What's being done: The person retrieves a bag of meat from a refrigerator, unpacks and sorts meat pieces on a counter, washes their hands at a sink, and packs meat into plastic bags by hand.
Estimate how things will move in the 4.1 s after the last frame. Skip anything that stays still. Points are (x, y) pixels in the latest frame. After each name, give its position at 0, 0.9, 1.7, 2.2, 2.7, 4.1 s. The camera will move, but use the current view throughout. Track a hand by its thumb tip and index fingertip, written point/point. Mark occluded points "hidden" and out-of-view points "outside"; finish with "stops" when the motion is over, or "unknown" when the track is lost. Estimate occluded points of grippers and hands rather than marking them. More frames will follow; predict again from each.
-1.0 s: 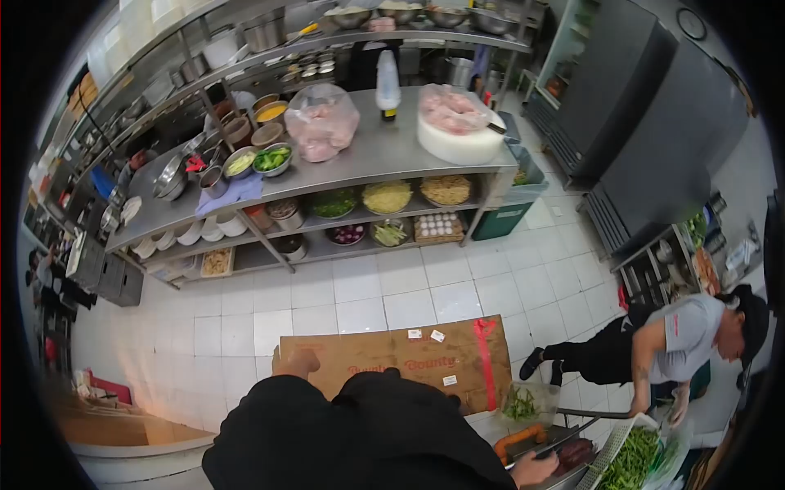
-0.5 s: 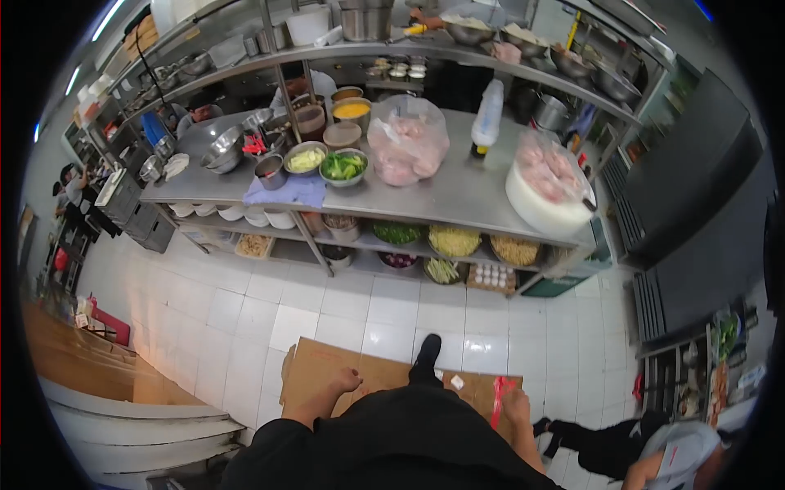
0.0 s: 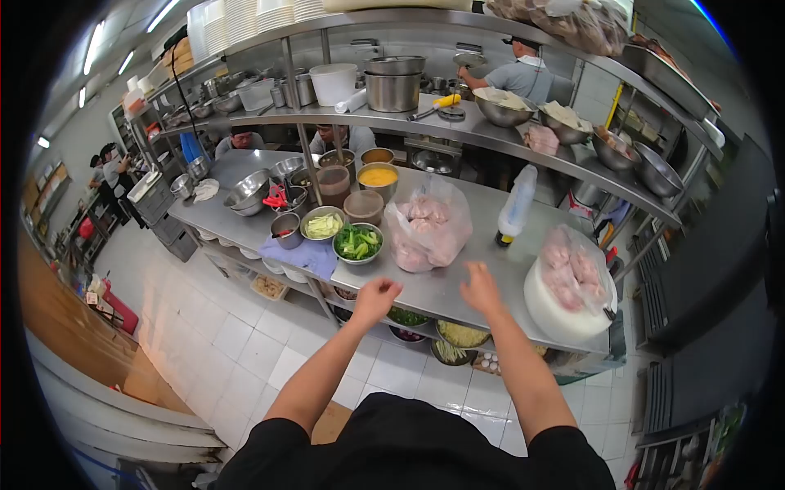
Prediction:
large clear plastic bag of raw meat with blue print: (428, 225) (423, 229) (463, 234) (456, 259) stops
left hand: (400, 284)/(392, 284) (407, 221)/(407, 227) (506, 165)/(496, 173) (467, 216)/(456, 213) (469, 236)/(464, 236) (464, 212)/(454, 212)
right hand: (465, 281)/(469, 262) (459, 212)/(459, 221) (477, 183)/(476, 189) (505, 235)/(500, 239) (474, 206)/(474, 205) (497, 235)/(501, 246)

